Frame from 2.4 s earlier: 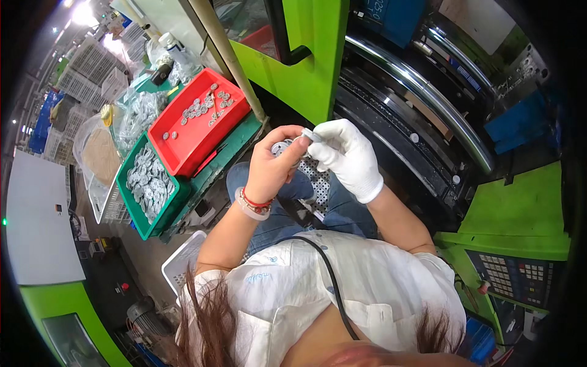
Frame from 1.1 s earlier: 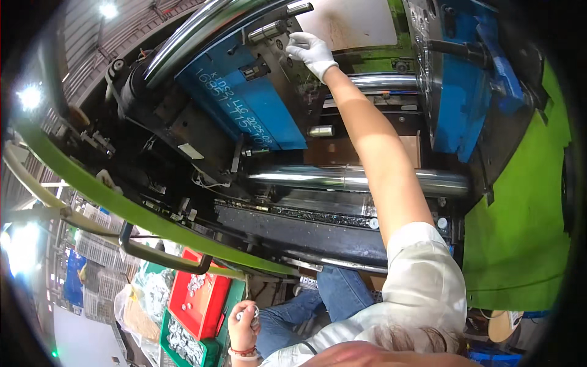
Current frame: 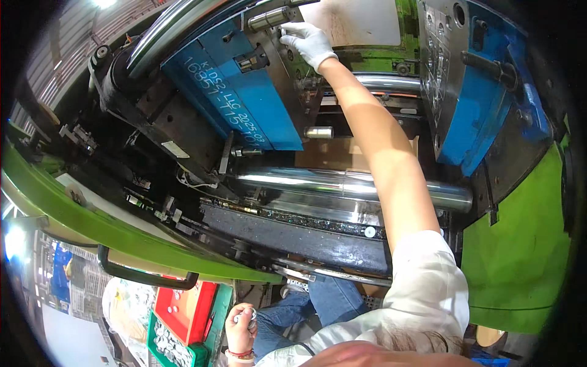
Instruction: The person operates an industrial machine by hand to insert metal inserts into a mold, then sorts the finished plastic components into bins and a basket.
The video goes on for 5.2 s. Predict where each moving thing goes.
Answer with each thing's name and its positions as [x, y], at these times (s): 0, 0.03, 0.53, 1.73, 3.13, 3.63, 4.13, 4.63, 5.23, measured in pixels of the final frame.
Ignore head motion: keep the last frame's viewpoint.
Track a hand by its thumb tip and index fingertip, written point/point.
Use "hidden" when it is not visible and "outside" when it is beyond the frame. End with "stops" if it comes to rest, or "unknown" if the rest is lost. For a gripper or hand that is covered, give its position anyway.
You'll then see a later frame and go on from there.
handful of small round metal inserts: [249, 321] [249, 321] [250, 319] [237, 286] [248, 322] [249, 320] [249, 320] [249, 319] [257, 290]
small round metal insert: hidden hidden hidden [249, 261] [297, 53] [296, 53] [294, 52] [294, 55] hidden
left hand: [247, 309]/[250, 308] [248, 309]/[250, 308] [248, 309]/[251, 308] [237, 266]/[246, 254] [229, 306]/[246, 311] [231, 303]/[247, 309] [233, 304]/[246, 308] [236, 304]/[247, 308] [229, 277]/[261, 276]
right hand: [283, 38]/[283, 28] [282, 38]/[283, 28] [284, 36]/[286, 27] [260, 257]/[240, 246] [297, 60]/[297, 49] [295, 60]/[298, 47] [293, 57]/[296, 49] [295, 57]/[298, 50] [250, 214]/[238, 198]

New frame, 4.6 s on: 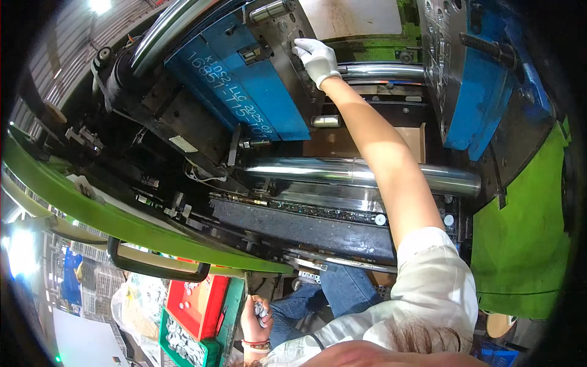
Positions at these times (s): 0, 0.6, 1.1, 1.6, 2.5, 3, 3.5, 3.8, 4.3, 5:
handful of small round metal inserts: [260, 312] [267, 281] [267, 295] [274, 302] [283, 311] [266, 300] [267, 300] [267, 300] [269, 301] [273, 303]
small round metal insert: hidden hidden [260, 270] [263, 270] [312, 82] [307, 61] [309, 64] [307, 62] [302, 61] [300, 64]
left hand: [247, 298]/[258, 301] [238, 268]/[271, 267] [238, 268]/[270, 273] [261, 272]/[254, 254] [278, 292]/[283, 293] [257, 280]/[267, 283] [258, 280]/[266, 283] [257, 281]/[265, 284] [260, 282]/[268, 284] [265, 288]/[272, 286]
right hand: [295, 48]/[297, 41] [257, 203]/[245, 188] [265, 273]/[257, 268] [268, 271]/[251, 255] [314, 88]/[312, 76] [308, 65]/[308, 57] [308, 68]/[308, 60] [309, 66]/[308, 58] [303, 66]/[307, 56] [306, 73]/[304, 65]

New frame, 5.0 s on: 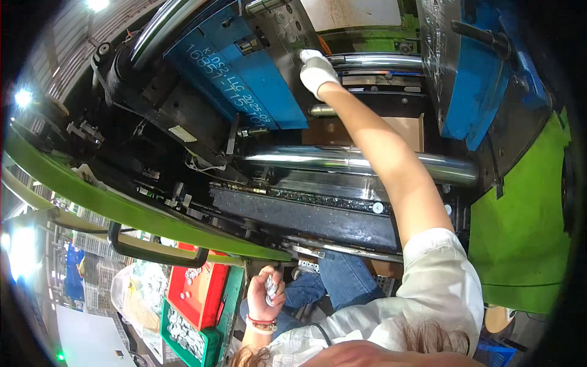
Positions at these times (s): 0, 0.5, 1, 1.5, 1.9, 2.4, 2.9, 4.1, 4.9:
handful of small round metal inserts: [271, 289] [274, 268] [265, 265] [271, 264] [276, 263] [277, 305] [279, 301] hidden hidden
small round metal insert: hidden hidden [256, 230] [269, 231] [299, 111] [318, 45] [315, 42] [307, 40] hidden
left hand: [264, 274]/[270, 271] [267, 249]/[267, 235] [252, 241]/[257, 226] [263, 238]/[271, 223] [266, 235]/[275, 233] [266, 292]/[273, 289] [270, 288]/[277, 285] [282, 288]/[282, 289] [264, 232]/[259, 224]
right hand: [305, 63]/[304, 55] [263, 249]/[269, 254] [263, 238]/[254, 226] [280, 239]/[269, 225] [275, 204]/[266, 182] [315, 49]/[317, 40] [313, 47]/[315, 38] [310, 46]/[308, 41] [271, 220]/[271, 222]

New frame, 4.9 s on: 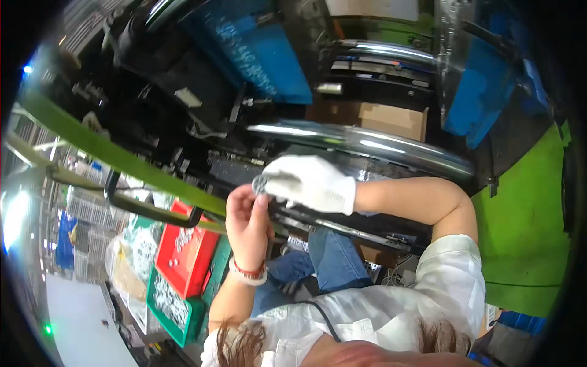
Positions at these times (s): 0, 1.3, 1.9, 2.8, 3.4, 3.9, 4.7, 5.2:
small round metal insert: [260, 184] [327, 9] [325, 6] [321, 4] [322, 3] outside [321, 3] [320, 6]
left hand: [260, 196]/[256, 187] [244, 263]/[248, 262] [240, 266]/[244, 265] stops
right hand: [269, 183]/[269, 186] [325, 12]/[327, 6] [323, 10]/[323, 6] [323, 5]/[323, 1] [321, 7]/outside [324, 2]/outside [320, 6]/[324, 0] [321, 7]/[323, 4]

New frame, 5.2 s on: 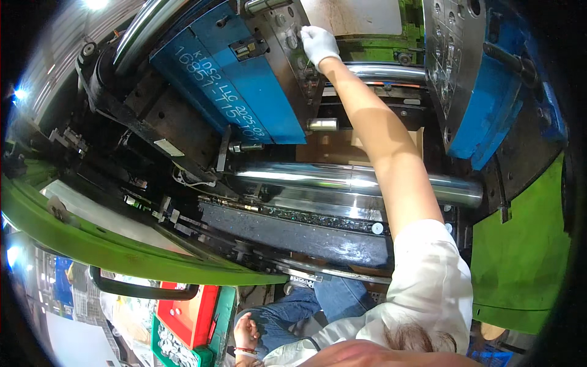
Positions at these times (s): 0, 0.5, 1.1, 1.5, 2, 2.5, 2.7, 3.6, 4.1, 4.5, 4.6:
small round metal insert: hidden hidden [251, 265] [261, 262] [288, 82] [302, 12] [304, 11] [293, 9] [289, 11] hidden hidden
left hand: [245, 317]/[249, 315] [256, 288]/[277, 297] [245, 276]/[239, 256] [258, 264]/[262, 248] [263, 265]/[267, 248] [149, 284]/[121, 289] [148, 286]/[123, 288] [147, 289]/[125, 290] [150, 292]/[126, 293] [165, 265]/[130, 266] [178, 273]/[138, 271]
right hand: [302, 33]/[303, 30] [252, 199]/[240, 177] [262, 265]/[252, 256] [274, 281]/[256, 251] [280, 261]/[269, 253] [298, 19]/[303, 9] [300, 16]/[302, 7] [291, 14]/[292, 7] [298, 19]/[292, 10] [310, 37]/[309, 27] [316, 70]/[314, 54]

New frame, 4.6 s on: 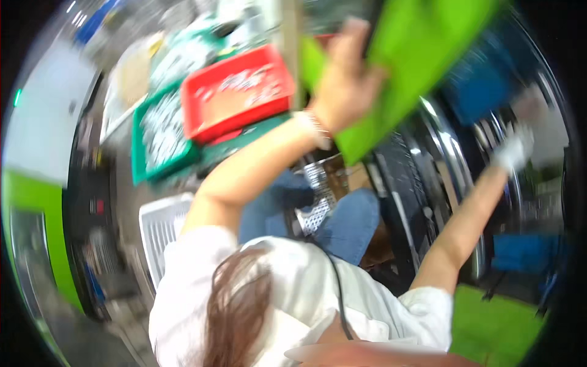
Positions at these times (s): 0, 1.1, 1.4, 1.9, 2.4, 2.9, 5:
larger perforated metal disc: hidden hidden hidden hidden [313, 165] [353, 188] [487, 168]
left hand: [374, 80]/[355, 34] [182, 146]/[183, 139] [176, 119]/[172, 115] [166, 121]/[167, 121] [310, 151]/[315, 150] [328, 184]/[345, 179] [341, 135]/[341, 123]
right hand: [522, 133]/[526, 126] [426, 212]/[428, 200] [417, 207]/[419, 194] [385, 200]/[383, 187] [322, 165]/[322, 157] [377, 199]/[362, 161] [482, 172]/[491, 160]

